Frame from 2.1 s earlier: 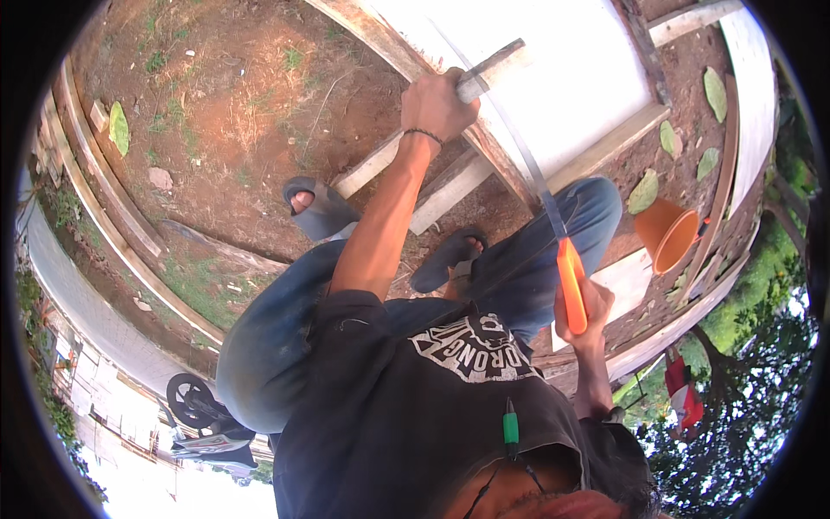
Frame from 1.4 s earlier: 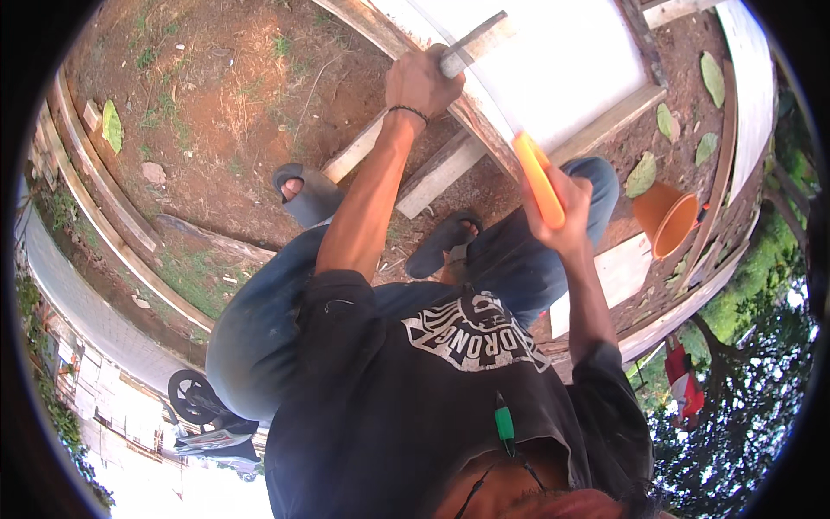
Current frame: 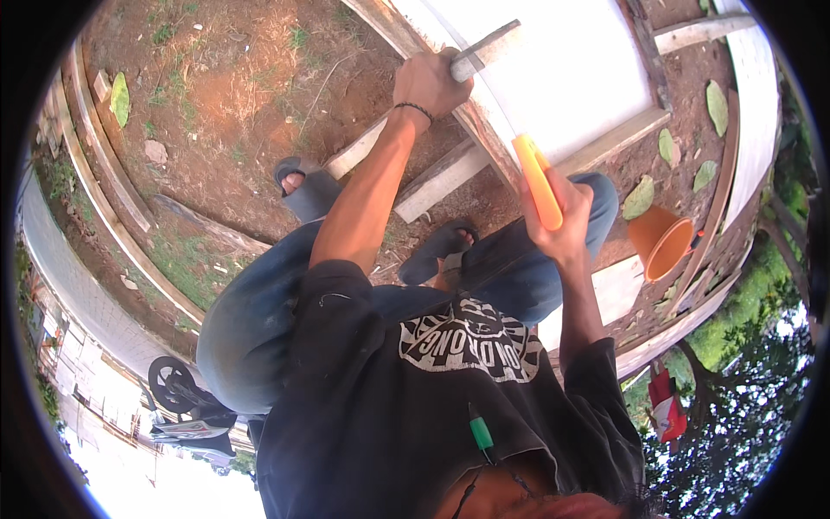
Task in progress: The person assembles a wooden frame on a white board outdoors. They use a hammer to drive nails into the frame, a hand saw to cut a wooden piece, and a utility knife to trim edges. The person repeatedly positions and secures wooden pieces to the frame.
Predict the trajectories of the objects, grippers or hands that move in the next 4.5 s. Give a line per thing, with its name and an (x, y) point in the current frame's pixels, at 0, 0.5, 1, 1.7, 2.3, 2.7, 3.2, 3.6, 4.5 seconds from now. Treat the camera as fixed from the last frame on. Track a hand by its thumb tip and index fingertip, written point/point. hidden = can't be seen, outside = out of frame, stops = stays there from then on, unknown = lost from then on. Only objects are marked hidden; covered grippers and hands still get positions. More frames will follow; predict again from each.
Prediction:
hand saw with orange handle: (510, 127) (547, 198) (494, 83) (490, 90) (550, 212) (545, 212) (495, 95) (489, 88) (515, 142)
right hand: (525, 189)/(537, 195) (567, 274)/(570, 277) (537, 204)/(547, 209) (532, 203)/(537, 200) (564, 287)/(565, 291) (558, 277)/(557, 274) (534, 190)/(540, 201) (516, 177)/(524, 179) (528, 220)/(531, 214)

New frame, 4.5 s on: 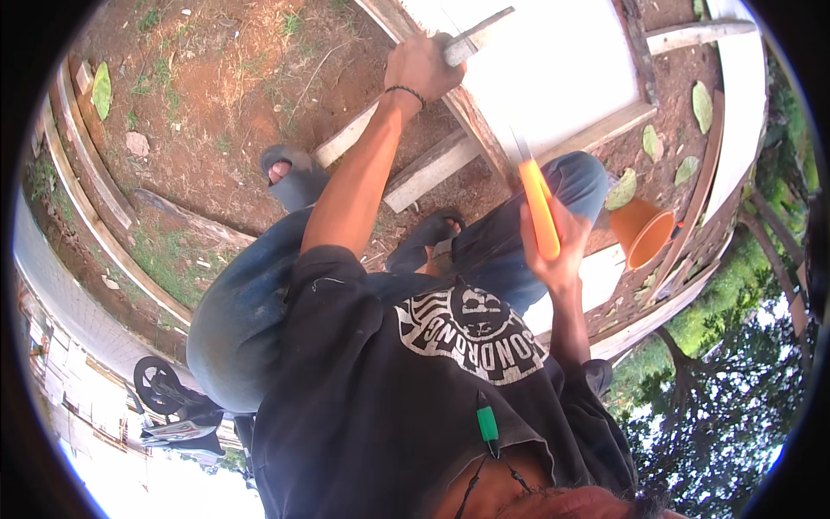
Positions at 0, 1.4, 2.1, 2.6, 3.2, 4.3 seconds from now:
hand saw with orange handle: (519, 140) (500, 74) (532, 182) (530, 163) (521, 128) (524, 103)
long wooden batten: (392, 101) (388, 89) (388, 95) (386, 89) (378, 76) (381, 58)
left hand: (462, 74)/(449, 59) (470, 61)/(454, 49) (469, 65)/(454, 48) (465, 59)/(441, 33) (447, 47)/(421, 12) (435, 43)/outside
right hand: (527, 215)/(530, 209) (517, 148)/(523, 157) (531, 263)/(537, 266) (536, 230)/(541, 245) (528, 199)/(535, 209) (534, 187)/(538, 182)

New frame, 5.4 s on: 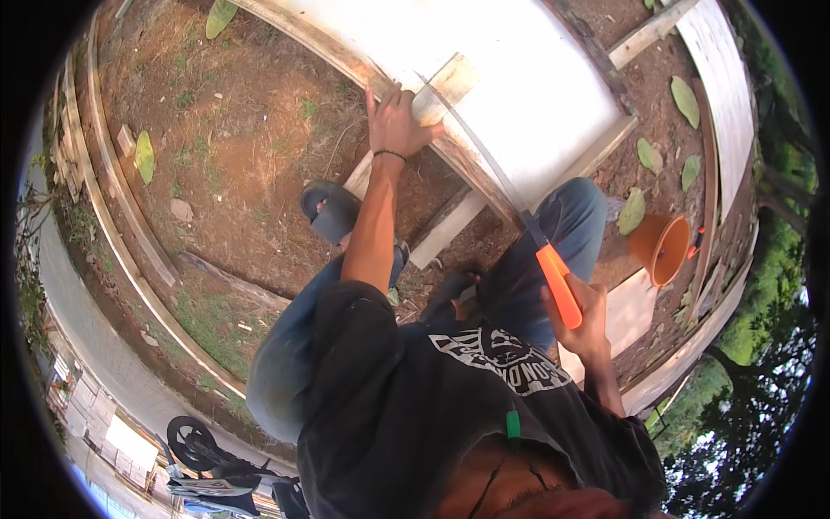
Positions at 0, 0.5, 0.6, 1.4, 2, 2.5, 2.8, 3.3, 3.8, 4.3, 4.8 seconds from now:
hand saw with orange handle: (516, 201) (529, 175) (513, 144) (489, 123) (538, 206) (512, 167) (545, 215) (510, 143) (482, 134) (503, 162) (544, 205)
long wooden batten: (394, 132) (406, 144) (414, 137) (415, 146) stops
left hand: (445, 123)/(412, 91) (459, 121)/(433, 93) (458, 122)/(431, 95) (459, 127)/(433, 96) (458, 130)/(427, 98) (459, 129)/(434, 101) (457, 132)/(428, 104) (457, 126)/(427, 94) (461, 133)/(434, 101) (449, 123)/(421, 93) (451, 125)/(423, 94)
right hand: (541, 277)/(549, 281) (557, 236)/(565, 247) (539, 209)/(552, 225) (521, 196)/(534, 209) (556, 261)/(558, 260) (539, 225)/(546, 235) (557, 263)/(559, 262) (538, 209)/(547, 220) (511, 192)/(524, 205) (529, 229)/(535, 230) (560, 266)/(566, 275)

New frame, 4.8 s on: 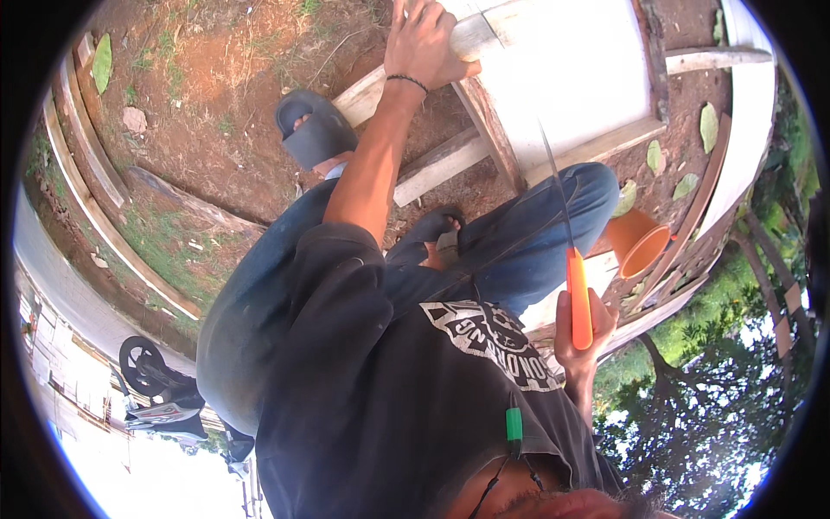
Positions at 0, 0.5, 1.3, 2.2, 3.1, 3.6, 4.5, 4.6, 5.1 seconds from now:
hand saw with orange handle: (562, 195) (528, 89) (538, 150) (553, 165) (539, 148) (552, 157) (564, 192) (553, 146) (553, 172)
right hand: (560, 266)/(563, 277) (544, 211)/(548, 217) (544, 240)/(550, 252) (549, 222)/(552, 224) (551, 236)/(556, 249) (557, 229)/(563, 246) (570, 277)/(573, 288) (561, 225)/(567, 241) (563, 255)/(566, 270)

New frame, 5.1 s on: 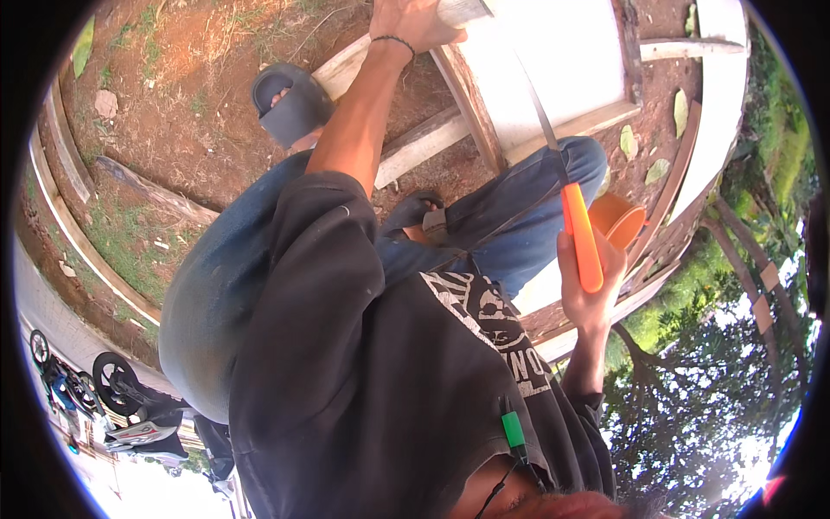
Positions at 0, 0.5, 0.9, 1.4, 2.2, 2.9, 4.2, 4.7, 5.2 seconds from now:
hand saw with orange handle: (550, 138) (549, 92) (548, 94) (551, 110) (657, 207) (573, 205) (523, 177) stops
long wooden batten: (392, 39) (402, 36) (400, 31) (390, 34) (381, 20) outside outside stops
small wooden offcut block: hidden hidden hidden hidden (469, 2) (469, 2) (469, 2) (463, 1) (515, 92)
left hand: (458, 29)/outside (460, 26)/outside (463, 29)/outside (455, 30)/outside (402, 35)/outside outside outside (454, 4)/(468, 4) (549, 103)/(549, 95)
right hand: (563, 218)/(566, 235) (560, 207)/(562, 215) (551, 175)/(554, 186) (549, 191)/(552, 200) (602, 238)/(597, 240) (529, 225)/(524, 226) (461, 252)/(468, 260) (465, 206)/(474, 220) (543, 179)/(532, 157)

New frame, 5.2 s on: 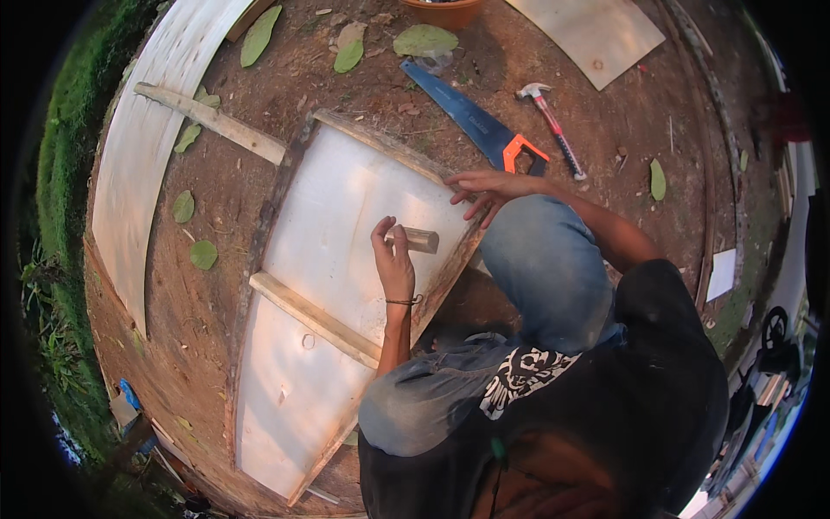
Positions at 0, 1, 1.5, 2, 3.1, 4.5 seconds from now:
small wooden offcut block: (418, 240) (551, 44) stops
orange plastic bucket: (444, 8) outside (509, 105) stops
left hand: (405, 232)/(396, 219) (422, 302)/(404, 287) (438, 305)/(422, 290) (440, 310)/(423, 292) (441, 302)/(427, 288) (429, 299)/(427, 279)
right hand: (470, 180)/(457, 181) (453, 3)/(451, 8) (564, 108)/(567, 107) (517, 98)/(512, 96) (516, 124)/(494, 100) (530, 137)/(518, 139)

